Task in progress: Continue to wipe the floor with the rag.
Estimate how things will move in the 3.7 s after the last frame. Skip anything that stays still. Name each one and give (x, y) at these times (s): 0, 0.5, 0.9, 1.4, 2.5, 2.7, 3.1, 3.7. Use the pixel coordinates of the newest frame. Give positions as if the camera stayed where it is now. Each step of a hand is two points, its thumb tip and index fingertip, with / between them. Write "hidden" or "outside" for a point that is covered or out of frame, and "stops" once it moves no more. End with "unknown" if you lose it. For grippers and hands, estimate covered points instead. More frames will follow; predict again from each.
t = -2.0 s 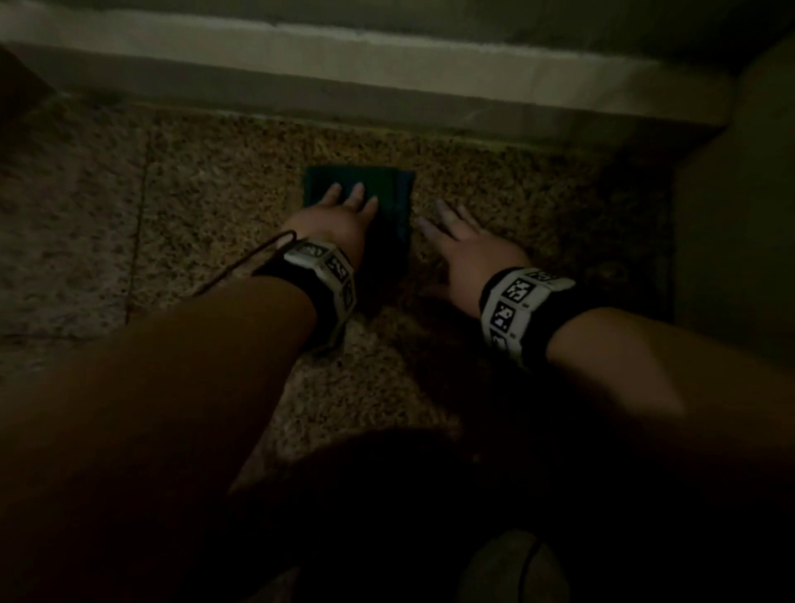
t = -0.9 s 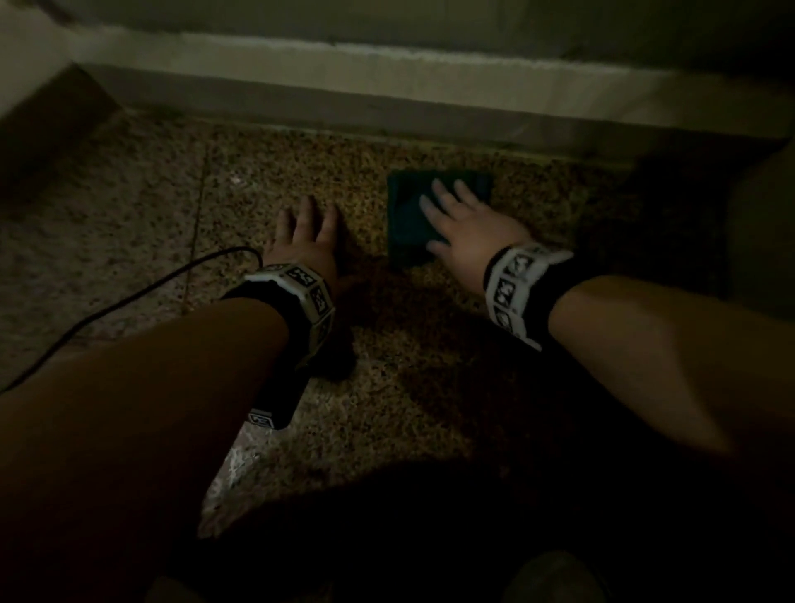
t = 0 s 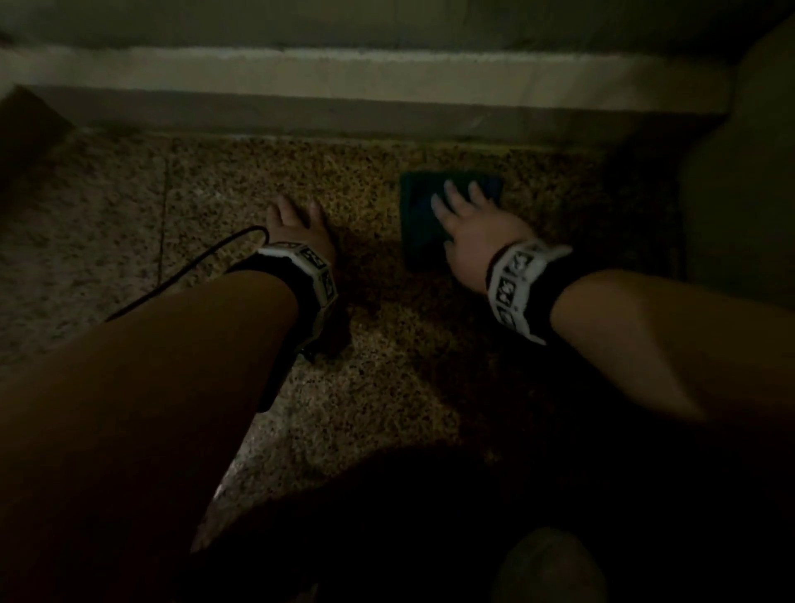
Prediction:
dark green rag: (450, 219) (474, 218) (487, 201) (509, 244) (549, 212) (558, 187) (576, 268) (604, 194)
left hand: (334, 273)/(310, 201) (373, 290)/(374, 203) (369, 284)/(372, 202) (382, 284)/(370, 200) (408, 288)/(427, 203) (404, 281)/(426, 204) (411, 289)/(426, 204) (427, 259)/(423, 200)
right hand: (448, 241)/(434, 193) (442, 241)/(450, 188) (459, 220)/(464, 175) (488, 256)/(491, 211) (514, 230)/(532, 185) (522, 201)/(542, 160) (549, 293)/(558, 242) (573, 214)/(587, 171)

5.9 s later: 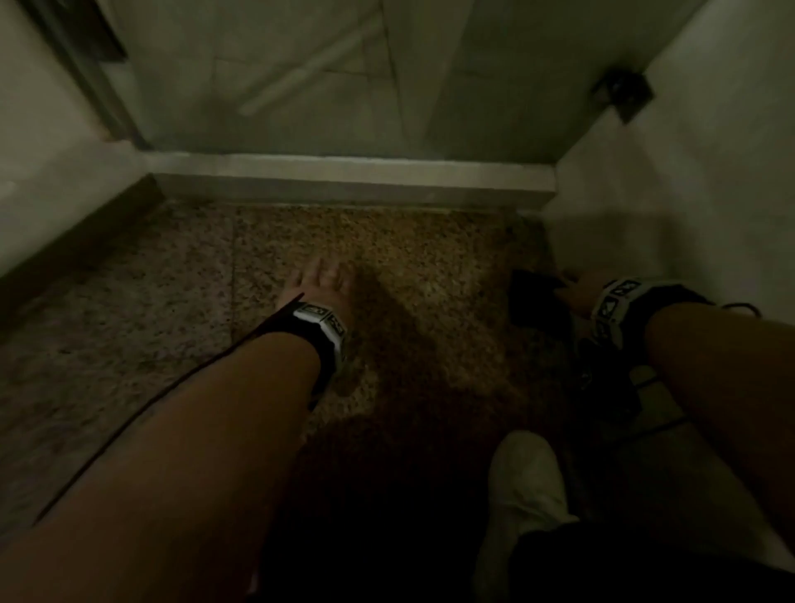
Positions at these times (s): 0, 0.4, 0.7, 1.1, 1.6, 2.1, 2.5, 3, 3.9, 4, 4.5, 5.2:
dark green rag: (543, 301) (543, 301) (539, 299) (541, 312) (536, 296) (532, 320) (517, 288) (508, 323) (484, 325) (483, 329) (463, 282) (440, 306)
left hand: (339, 324)/(341, 271) (385, 363)/(382, 312) (400, 370)/(392, 316) (415, 370)/(392, 315) (417, 368)/(393, 314) (417, 369)/(393, 313) (414, 370)/(393, 314) (415, 370)/(395, 313) (399, 372)/(394, 313) (388, 370)/(393, 312) (410, 373)/(396, 313) (370, 364)/(342, 309)
right hand: (558, 287)/(575, 288) (539, 324)/(552, 297) (520, 305)/(529, 275) (521, 320)/(526, 294) (508, 302)/(521, 275) (506, 332)/(510, 303) (492, 295)/(502, 269) (487, 333)/(487, 303) (462, 337)/(464, 306) (461, 340)/(463, 308) (439, 293)/(445, 264) (415, 314)/(421, 284)

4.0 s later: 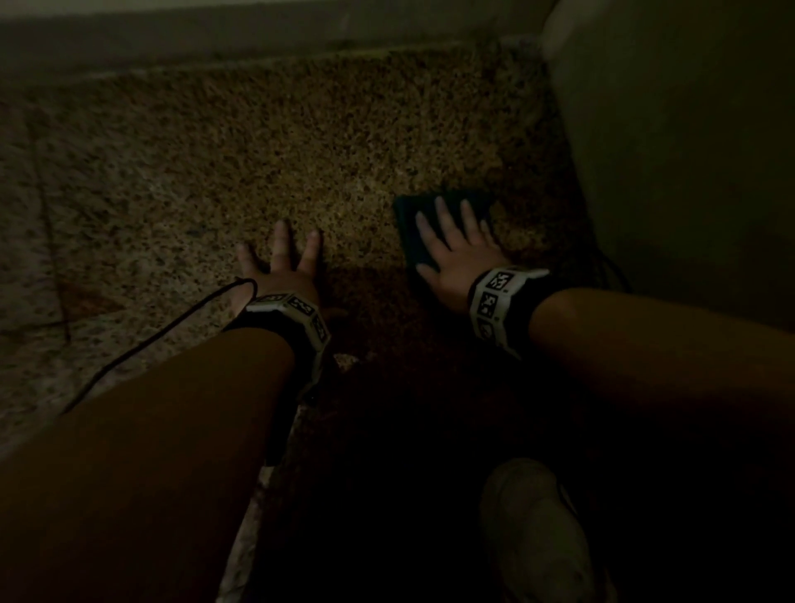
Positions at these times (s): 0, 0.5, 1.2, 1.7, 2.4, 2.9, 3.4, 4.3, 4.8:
dark green rag: (448, 241) (416, 171) (381, 214) (353, 234) (310, 189) (290, 270) (237, 196) (239, 276) (206, 291)
left hand: (316, 315)/(314, 231) (344, 317)/(317, 232) (281, 312)/(232, 236) (275, 314)/(235, 239) (239, 325)/(198, 250) (201, 335)/(151, 257) (192, 336)/(147, 258) (115, 375)/(60, 313) (53, 385)/outside
right hand: (415, 262)/(419, 214) (379, 194)/(387, 147) (344, 231)/(351, 183) (322, 262)/(325, 211) (270, 214)/(279, 165) (264, 304)/(260, 251) (198, 230)/(200, 175) (207, 323)/(201, 259) (192, 307)/(177, 236)

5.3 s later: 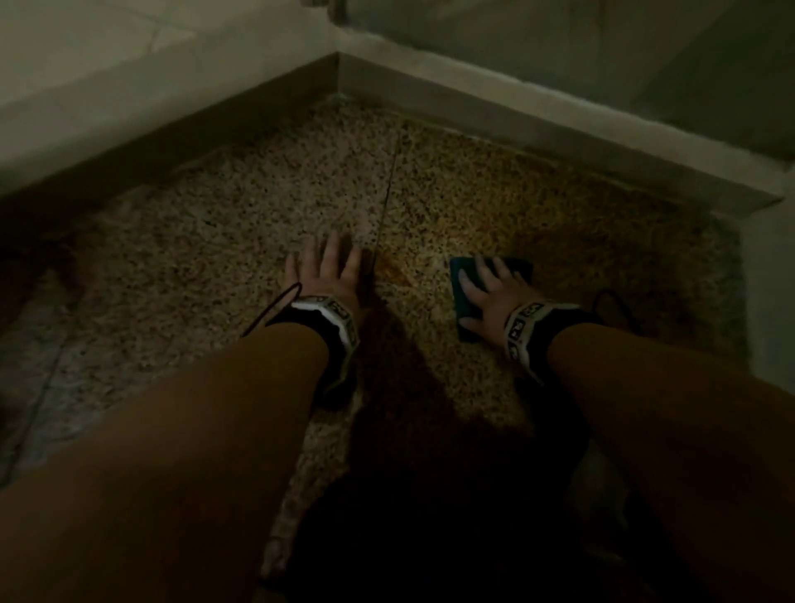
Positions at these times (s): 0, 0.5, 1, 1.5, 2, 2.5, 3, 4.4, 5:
dark green rag: (492, 300) (463, 224) (433, 277) (410, 205) (378, 267) (360, 202) (326, 267) (287, 183) (180, 215)
left hand: (371, 309)/(352, 245) (356, 302)/(323, 244) (343, 316)/(295, 234) (344, 311)/(290, 236) (297, 312)/(246, 227) (296, 305)/(235, 225) (257, 311)/(193, 227) (229, 288)/(135, 231) (209, 310)/(114, 266)
right hand: (458, 318)/(459, 273) (422, 233)/(436, 198) (393, 293)/(396, 252) (368, 221)/(379, 182) (347, 291)/(338, 249) (318, 221)/(323, 180) (290, 293)/(281, 249) (259, 201)/(248, 163) (157, 252)/(129, 208)

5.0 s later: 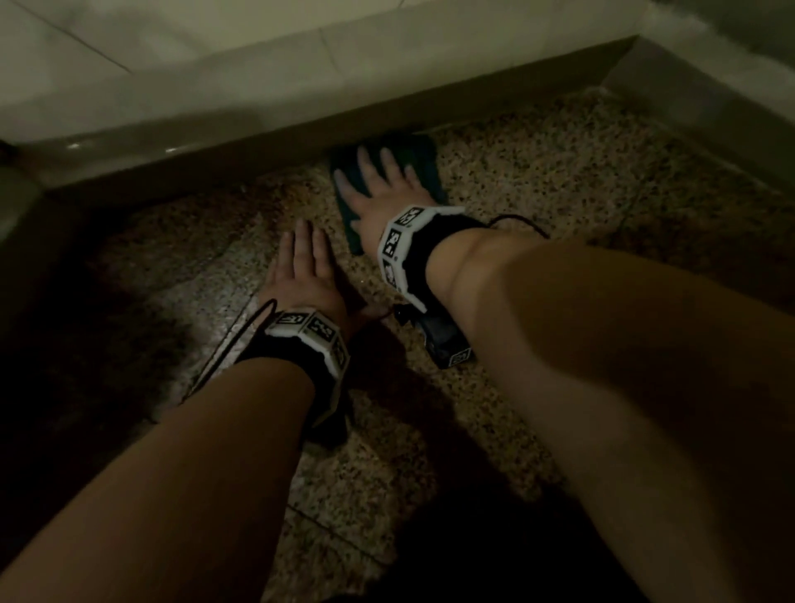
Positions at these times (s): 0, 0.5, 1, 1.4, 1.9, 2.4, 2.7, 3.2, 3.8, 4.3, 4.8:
dark green rag: (388, 191) (453, 221) (521, 269) (526, 268) (523, 266) (506, 266) (426, 232) (354, 210) (176, 233) (274, 210) (237, 273)
left hand: (386, 302)/(311, 226) (374, 310)/(306, 233) (403, 294)/(367, 197) (361, 292)/(312, 185) (290, 308)/(249, 213) (257, 330)/(230, 242) (239, 338)/(199, 247) (227, 327)/(150, 245) (168, 343)/(97, 276) (202, 323)/(137, 250) (183, 332)/(117, 266)
right hand: (354, 224)/(340, 169) (424, 244)/(412, 194) (568, 279)/(584, 209) (520, 288)/(515, 229) (487, 268)/(502, 221) (451, 281)/(484, 233) (376, 256)/(404, 205) (317, 241)/(327, 192) (151, 282)/(138, 231) (252, 246)/(241, 200) (235, 319)/(202, 280)

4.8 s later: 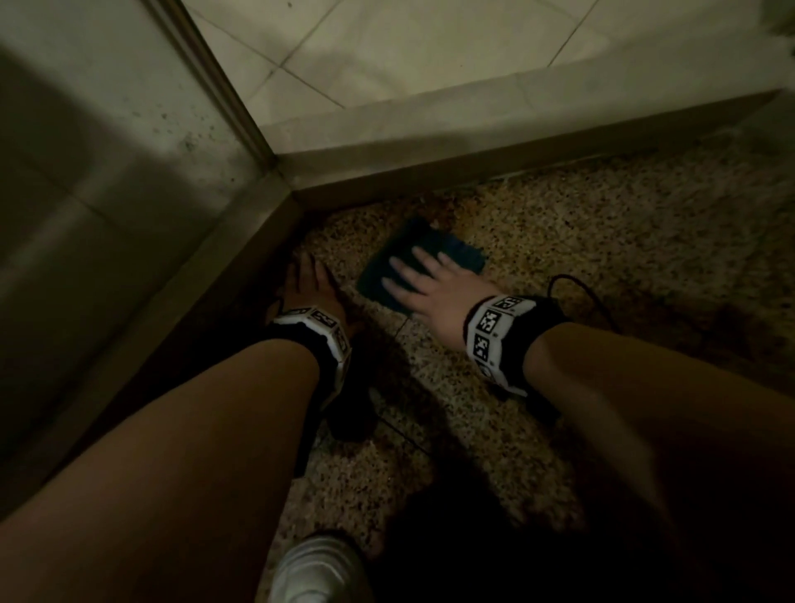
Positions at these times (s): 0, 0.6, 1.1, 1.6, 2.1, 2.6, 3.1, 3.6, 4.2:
dark green rag: (419, 270) (466, 222) (470, 291) (516, 232) (503, 316) (543, 257) (539, 341) (580, 280) (571, 365)
left hand: (365, 317)/(313, 257) (411, 324)/(372, 258) (415, 330)/(368, 251) (418, 333)/(368, 254) (446, 349)/(408, 258) (441, 325)/(409, 258) (452, 359)/(454, 271) (455, 334)/(445, 264) (462, 380)/(471, 285)
right hand: (412, 308)/(383, 274) (440, 261)/(431, 220) (458, 331)/(435, 292) (483, 271)/(479, 229) (485, 359)/(467, 313) (512, 295)/(508, 250) (534, 394)/(501, 336) (550, 320)/(542, 273) (566, 408)/(534, 363)

